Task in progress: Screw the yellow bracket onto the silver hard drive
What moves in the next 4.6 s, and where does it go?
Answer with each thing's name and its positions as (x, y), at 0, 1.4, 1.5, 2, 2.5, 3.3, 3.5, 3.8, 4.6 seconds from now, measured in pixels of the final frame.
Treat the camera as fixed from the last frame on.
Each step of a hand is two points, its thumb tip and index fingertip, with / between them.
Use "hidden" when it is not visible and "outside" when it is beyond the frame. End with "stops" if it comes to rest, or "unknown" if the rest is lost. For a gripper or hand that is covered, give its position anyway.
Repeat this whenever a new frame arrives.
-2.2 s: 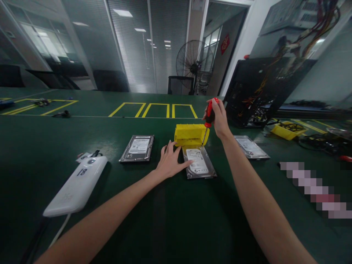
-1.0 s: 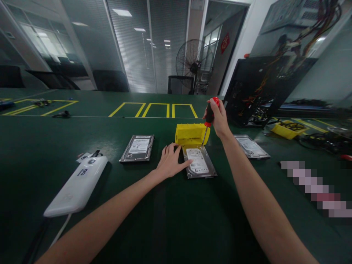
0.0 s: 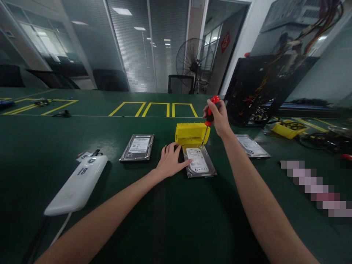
right hand: (209, 101)/(212, 104) (215, 99)/(210, 101) (214, 99)/(211, 102) (212, 101)/(214, 102) (210, 101)/(215, 104) (210, 101)/(215, 103) (216, 99)/(212, 99) (214, 99)/(212, 102) (206, 103)/(214, 102)

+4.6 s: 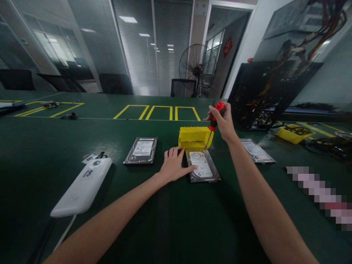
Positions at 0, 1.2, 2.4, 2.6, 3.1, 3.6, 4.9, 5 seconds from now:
red and black screwdriver: (215, 121) (216, 121) (216, 119) (217, 119) (218, 119) hidden (220, 153) (220, 153)
right hand: (211, 108)/(218, 107) (214, 107)/(221, 107) (217, 104)/(220, 107) (212, 107)/(220, 107) (217, 103)/(227, 103) unknown

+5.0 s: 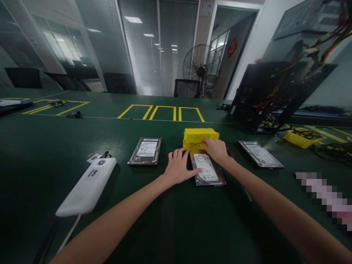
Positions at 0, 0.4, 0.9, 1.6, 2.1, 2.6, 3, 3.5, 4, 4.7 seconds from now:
red and black screwdriver: (231, 155) (231, 155) (231, 155) (231, 155) (231, 155) (232, 161) (230, 109) (208, 126) (209, 127) (208, 129)
left hand: (203, 169)/(191, 151) (203, 169)/(192, 152) (202, 169)/(192, 151) (203, 168)/(192, 152) (203, 169)/(192, 151) (204, 169)/(189, 167) (204, 169)/(191, 164) stops
right hand: (204, 144)/(204, 144) (198, 162)/(195, 162) (198, 163)/(195, 163) (199, 163)/(192, 159) (206, 159)/(200, 155) (227, 156)/(231, 152) (227, 105)/(235, 94) (202, 124)/(211, 108) (203, 126)/(211, 109) (201, 128)/(208, 110)

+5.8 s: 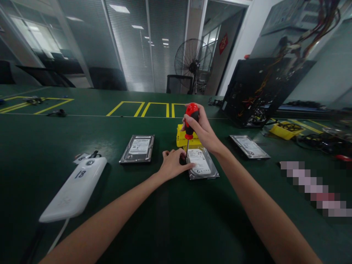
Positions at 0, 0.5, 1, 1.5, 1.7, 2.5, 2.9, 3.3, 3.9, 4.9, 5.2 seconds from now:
right hand: (187, 117)/(186, 106) (188, 112)/(189, 102) (183, 111)/(186, 105) (180, 110)/(188, 106) (188, 104)/(185, 104) (187, 106)/(191, 106) (193, 102)/(188, 108) (191, 102)/(189, 106) (188, 105)/(187, 105) (182, 112)/(187, 108) (186, 106)/(184, 108)

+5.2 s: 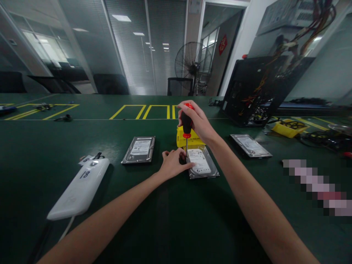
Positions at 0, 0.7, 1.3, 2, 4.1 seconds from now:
left hand: (194, 163)/(185, 158) (196, 164)/(185, 158) (195, 163)/(185, 158) (195, 164)/(185, 158) (189, 173)/(186, 174)
right hand: (181, 107)/(180, 108) (183, 105)/(183, 109) (181, 110)/(183, 107) (183, 108)/(188, 109) (187, 105)/(189, 109)

